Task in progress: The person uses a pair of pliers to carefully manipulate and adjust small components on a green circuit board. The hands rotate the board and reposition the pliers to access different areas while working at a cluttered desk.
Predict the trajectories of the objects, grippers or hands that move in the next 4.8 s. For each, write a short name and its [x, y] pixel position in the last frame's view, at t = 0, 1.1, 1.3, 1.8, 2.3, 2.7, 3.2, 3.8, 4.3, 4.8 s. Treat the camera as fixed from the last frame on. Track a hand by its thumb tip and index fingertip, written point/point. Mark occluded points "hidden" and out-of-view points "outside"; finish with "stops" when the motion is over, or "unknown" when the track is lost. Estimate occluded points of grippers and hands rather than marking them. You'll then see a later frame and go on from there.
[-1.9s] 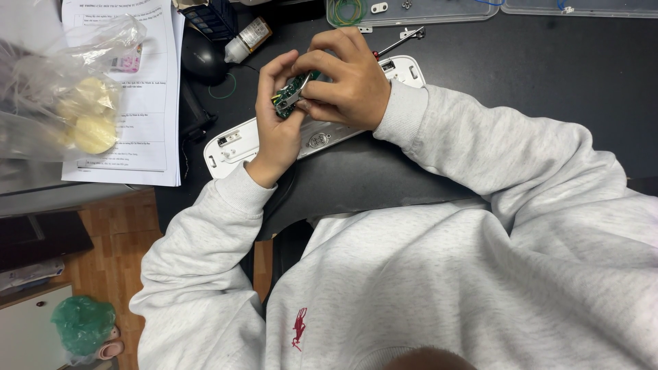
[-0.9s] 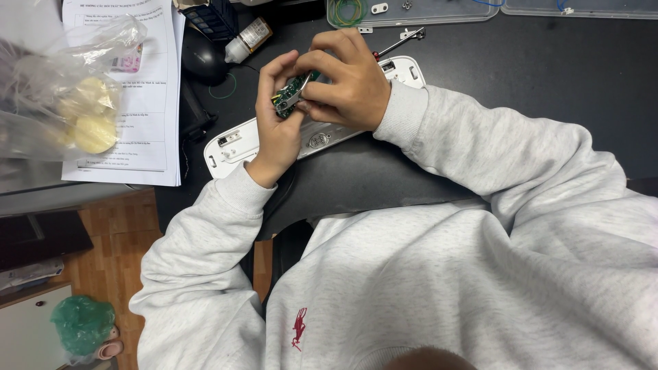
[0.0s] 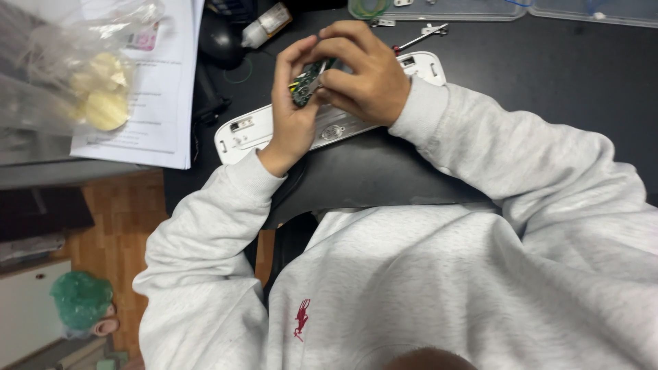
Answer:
small metal clippers: [318, 78] [317, 77] [317, 76] [316, 78] [315, 77] [319, 77] [327, 71] [335, 70] stops
left hand: [328, 86]/[311, 42] [327, 83]/[314, 39] [325, 85]/[312, 40] [324, 85]/[312, 41] [328, 81]/[313, 40] [332, 80]/[313, 41] [336, 80]/[314, 44] [350, 90]/[332, 56] [344, 93]/[314, 49] [324, 78]/[308, 41]
right hand: [313, 89]/[327, 80] [314, 84]/[331, 79] [311, 72]/[330, 78] [312, 66]/[330, 79] [305, 64]/[329, 73] [315, 65]/[331, 74] [326, 65]/[333, 74] [320, 101]/[348, 84] [334, 54]/[315, 51] [341, 73]/[350, 72]

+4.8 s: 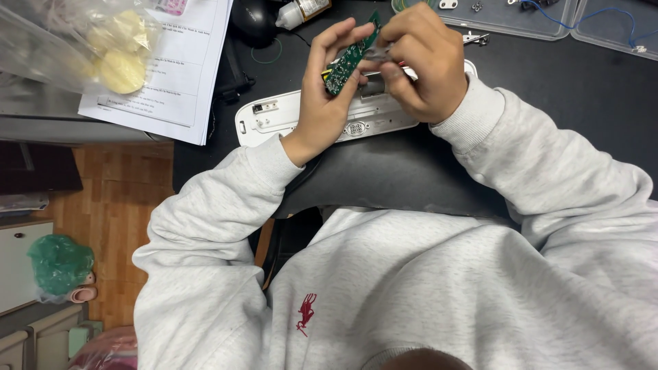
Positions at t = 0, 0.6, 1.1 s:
small metal clippers: [381, 54] [358, 69] [359, 68]
right hand: [387, 61]/[392, 62] [352, 76]/[374, 69] [354, 69]/[376, 70]

